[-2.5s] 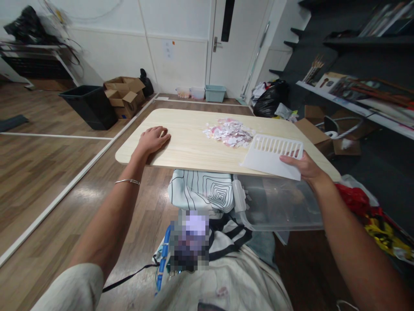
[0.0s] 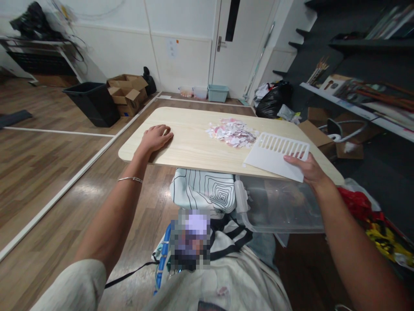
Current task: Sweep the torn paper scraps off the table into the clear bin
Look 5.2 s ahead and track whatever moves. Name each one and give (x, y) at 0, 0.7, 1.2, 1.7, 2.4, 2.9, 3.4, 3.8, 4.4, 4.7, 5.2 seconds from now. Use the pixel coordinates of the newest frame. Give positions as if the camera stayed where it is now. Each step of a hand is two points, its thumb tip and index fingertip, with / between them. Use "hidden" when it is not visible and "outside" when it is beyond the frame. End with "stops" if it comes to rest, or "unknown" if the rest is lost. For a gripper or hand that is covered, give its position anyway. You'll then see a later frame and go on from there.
white slotted plastic panel: (278, 156) (278, 154) (278, 155) (280, 154) (278, 155) (284, 159) (288, 162) (284, 153) (275, 149) (272, 155) (268, 163)
left hand: (171, 133)/(172, 133) (172, 133)/(172, 132) (171, 133)/(172, 132) (171, 133)/(171, 132) (171, 133)/(170, 134) (160, 173)/(162, 177) (191, 243)/(190, 216) (184, 207)/(186, 218) (124, 162)/(126, 173) (153, 141)/(154, 150) (166, 136)/(166, 136)
right hand: (278, 157)/(283, 151) (278, 156)/(283, 150) (278, 157)/(283, 151) (278, 156)/(287, 150) (279, 156)/(286, 152) (285, 162)/(292, 153) (287, 165)/(292, 156) (284, 155)/(291, 148) (273, 151)/(282, 146) (271, 157)/(278, 154) (267, 163)/(272, 160)

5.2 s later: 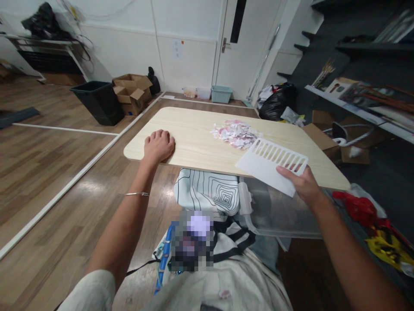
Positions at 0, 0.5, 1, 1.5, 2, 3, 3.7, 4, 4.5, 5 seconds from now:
white slotted plastic panel: (272, 166) (271, 171) (279, 168) (302, 154) (298, 146) (288, 155) (293, 148) (290, 150) stops
left hand: (171, 137)/(170, 136) (173, 144)/(173, 141) (178, 212)/(178, 214) (193, 227)/(190, 226) (177, 206)/(170, 222) (180, 139)/(179, 137) (179, 139)/(179, 136) (178, 144)/(178, 142) (169, 196)/(167, 210) (190, 223)/(192, 234)
right hand: (272, 167)/(276, 163) (269, 171)/(274, 168) (280, 169)/(287, 164) (300, 157)/(311, 152) (297, 146)/(310, 147) (285, 156)/(294, 152) (291, 151)/(299, 146) (288, 154)/(297, 147) stops

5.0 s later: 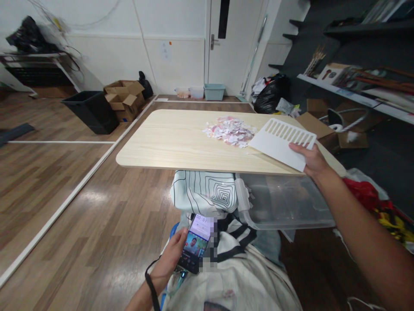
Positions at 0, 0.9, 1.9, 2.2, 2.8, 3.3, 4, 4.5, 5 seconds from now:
left hand: (190, 225)/(194, 235) (185, 221)/(189, 227) (172, 128)/(166, 130) (175, 133)/(167, 135) (165, 130)/(151, 137) (170, 136)/(153, 140) stops
right hand: (282, 146)/(291, 138) (281, 147)/(291, 138) (282, 146)/(290, 139) (281, 146)/(289, 139) (279, 148)/(286, 142) (283, 145)/(289, 139) (280, 147)/(285, 144) stops

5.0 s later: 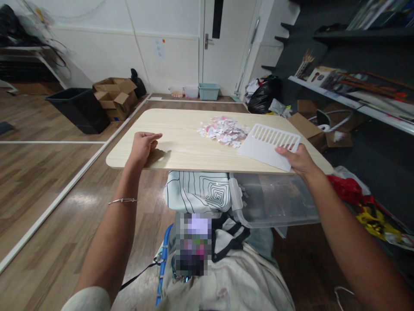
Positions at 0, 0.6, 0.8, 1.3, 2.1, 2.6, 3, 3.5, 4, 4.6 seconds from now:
white slotted plastic panel: (270, 146) (272, 146) (270, 147) (273, 156) (274, 152) stops
right hand: (270, 149)/(277, 144) (272, 147)/(279, 143) (270, 148)/(278, 144) (274, 157)/(278, 149) (277, 153)/(281, 147) stops

